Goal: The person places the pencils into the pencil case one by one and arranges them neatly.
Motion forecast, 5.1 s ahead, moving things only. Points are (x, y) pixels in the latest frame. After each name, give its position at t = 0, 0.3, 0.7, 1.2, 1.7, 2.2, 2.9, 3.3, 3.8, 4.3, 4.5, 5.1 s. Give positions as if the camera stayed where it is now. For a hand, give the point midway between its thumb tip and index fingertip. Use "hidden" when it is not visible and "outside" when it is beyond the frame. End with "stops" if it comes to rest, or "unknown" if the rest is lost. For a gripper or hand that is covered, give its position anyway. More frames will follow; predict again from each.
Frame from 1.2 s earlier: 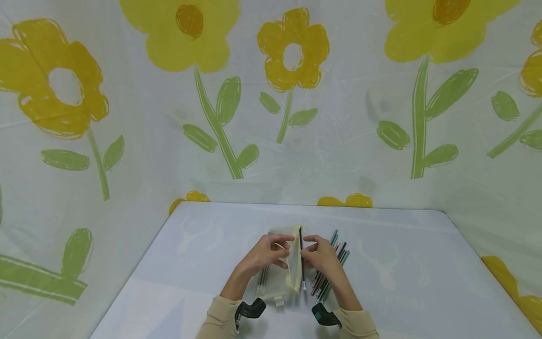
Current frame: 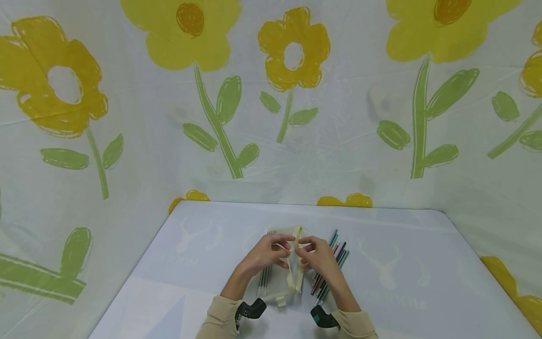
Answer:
teal pencil: (332, 280) (332, 280) (332, 280) (332, 280) (336, 280) (343, 279) (351, 280) stops
right hand: (296, 247) (302, 248) (326, 256) (343, 261) (346, 263) (350, 265) stops

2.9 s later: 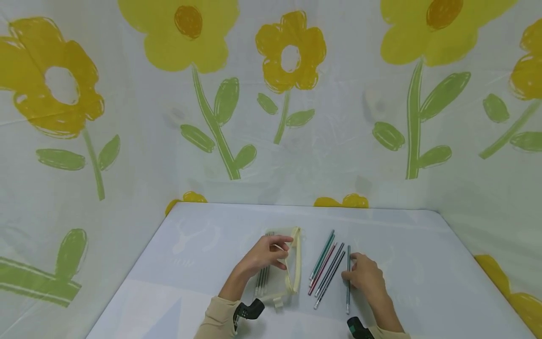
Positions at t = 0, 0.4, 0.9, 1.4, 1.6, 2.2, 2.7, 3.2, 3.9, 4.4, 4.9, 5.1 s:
teal pencil: (348, 280) (349, 279) (350, 279) (352, 279) (351, 278) (352, 279) (351, 278) (351, 276) (340, 274) (318, 270) (306, 266) (303, 266)
right hand: (349, 268) (351, 267) (350, 267) (351, 266) (350, 266) (351, 265) (350, 265) (349, 264) (337, 259) (315, 256) (303, 253) (299, 252)

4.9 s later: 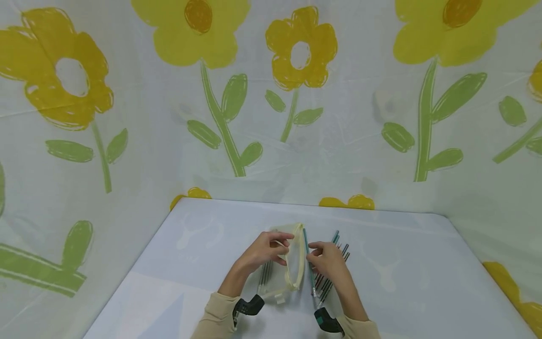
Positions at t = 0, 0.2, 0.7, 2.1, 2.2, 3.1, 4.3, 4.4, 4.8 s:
right hand: (307, 253) (304, 252) (300, 247) (297, 247) (298, 248) (337, 257) (342, 271) stops

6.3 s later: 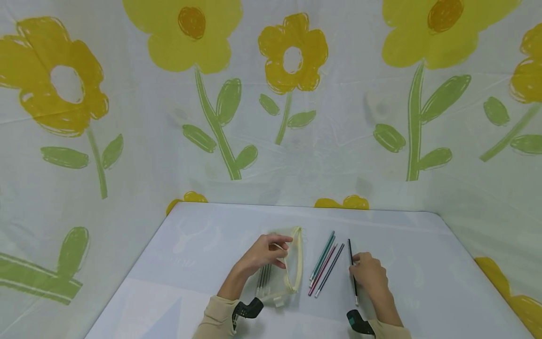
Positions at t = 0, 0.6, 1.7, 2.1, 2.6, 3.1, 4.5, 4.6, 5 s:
dark pencil: (353, 272) (354, 267) (334, 260) (324, 259) (309, 263) (303, 267) hidden hidden hidden
right hand: (354, 265) (354, 260) (334, 247) (323, 248) (308, 253) (302, 255) (298, 248) (300, 248) (323, 248)

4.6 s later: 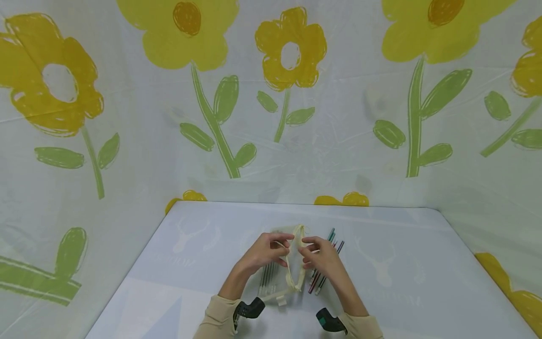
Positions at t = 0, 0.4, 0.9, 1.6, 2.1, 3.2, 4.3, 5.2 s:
dark pencil: (330, 268) (330, 268) (330, 268) (330, 268) (333, 271) (336, 271) (331, 266) (317, 265)
right hand: (299, 246) (323, 246) (338, 253) (332, 263) (334, 264) (338, 257) (331, 251) (316, 248)

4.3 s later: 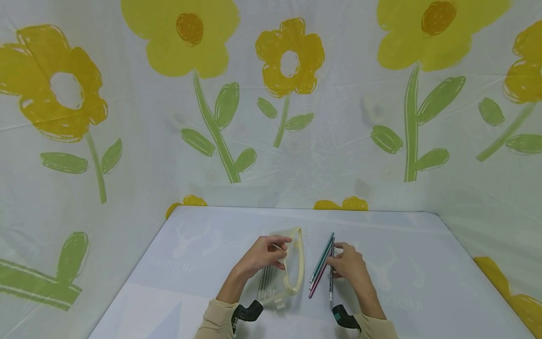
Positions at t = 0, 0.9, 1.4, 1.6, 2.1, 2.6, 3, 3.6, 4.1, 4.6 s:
dark pencil: (331, 269) (317, 268) (308, 269) (305, 269) (302, 267) hidden hidden hidden hidden hidden
right hand: (331, 255) (316, 252) (306, 255) (304, 254) (303, 250) (305, 248) (321, 254) (329, 261) (331, 262) (330, 267)

